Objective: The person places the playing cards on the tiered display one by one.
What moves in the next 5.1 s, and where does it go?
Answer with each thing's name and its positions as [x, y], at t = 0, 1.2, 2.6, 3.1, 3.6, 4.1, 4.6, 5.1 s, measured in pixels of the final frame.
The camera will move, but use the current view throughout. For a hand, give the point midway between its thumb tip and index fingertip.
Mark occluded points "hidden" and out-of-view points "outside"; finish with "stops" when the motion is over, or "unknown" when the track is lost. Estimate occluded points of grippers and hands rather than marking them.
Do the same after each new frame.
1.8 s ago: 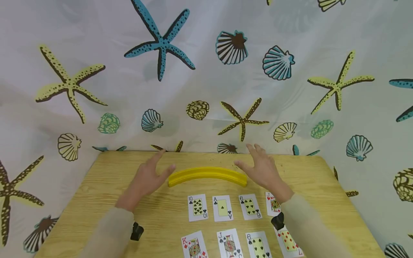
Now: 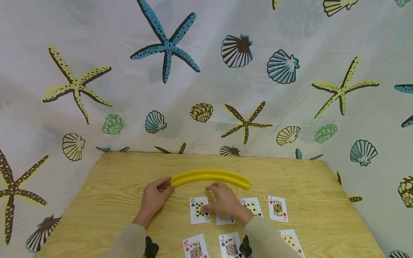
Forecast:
ten of clubs playing card: [199, 210] [199, 208] [198, 207] [195, 195] [191, 185] [186, 176] [183, 172] [181, 170]
right hand: [193, 191] [192, 197] [192, 189] [191, 180] [187, 172] [182, 164] [179, 160] [177, 158]

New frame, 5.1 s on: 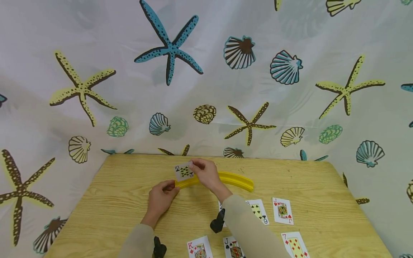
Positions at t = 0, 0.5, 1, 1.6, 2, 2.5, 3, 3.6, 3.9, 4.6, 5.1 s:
right hand: [180, 160] [179, 158] [178, 158] [179, 159] [180, 159] [183, 162] [187, 171] [190, 192] [190, 207] [191, 232] [193, 233]

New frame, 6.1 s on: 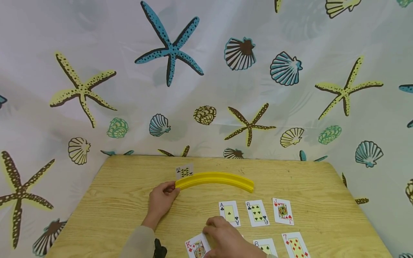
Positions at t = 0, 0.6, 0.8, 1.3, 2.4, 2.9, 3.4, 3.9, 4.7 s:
king of diamonds playing card: [199, 249] [199, 248] [199, 247] [200, 242] [206, 185] [206, 171] [205, 165] stops
right hand: [193, 233] [193, 233] [193, 232] [195, 220] [201, 173] [201, 162] [200, 156] stops

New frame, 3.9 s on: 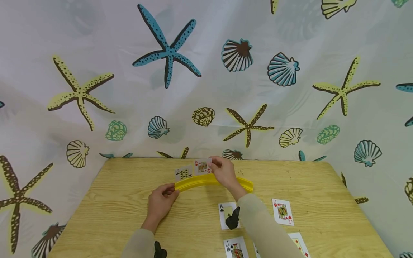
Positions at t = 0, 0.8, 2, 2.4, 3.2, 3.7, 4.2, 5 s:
right hand: [197, 158] [198, 160] [205, 166] [211, 176] [217, 196] [217, 203] stops

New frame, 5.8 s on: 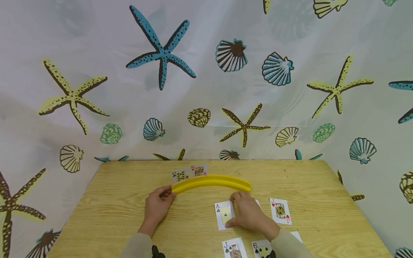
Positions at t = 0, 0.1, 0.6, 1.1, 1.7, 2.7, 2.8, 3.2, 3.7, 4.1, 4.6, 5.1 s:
ace of clubs playing card: [225, 214] [225, 213] [225, 209] [225, 196] [225, 181] [222, 168] stops
right hand: [215, 204] [215, 203] [218, 193] [217, 182] [218, 171] [214, 162] stops

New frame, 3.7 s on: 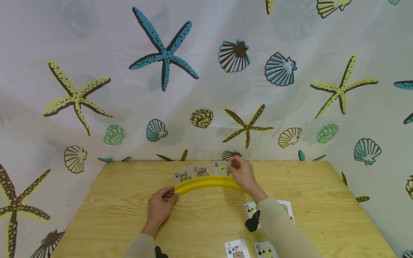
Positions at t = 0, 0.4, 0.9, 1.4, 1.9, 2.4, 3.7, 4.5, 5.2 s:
right hand: [215, 161] [215, 162] [215, 163] [214, 163] [219, 164] [232, 172] [241, 196] stops

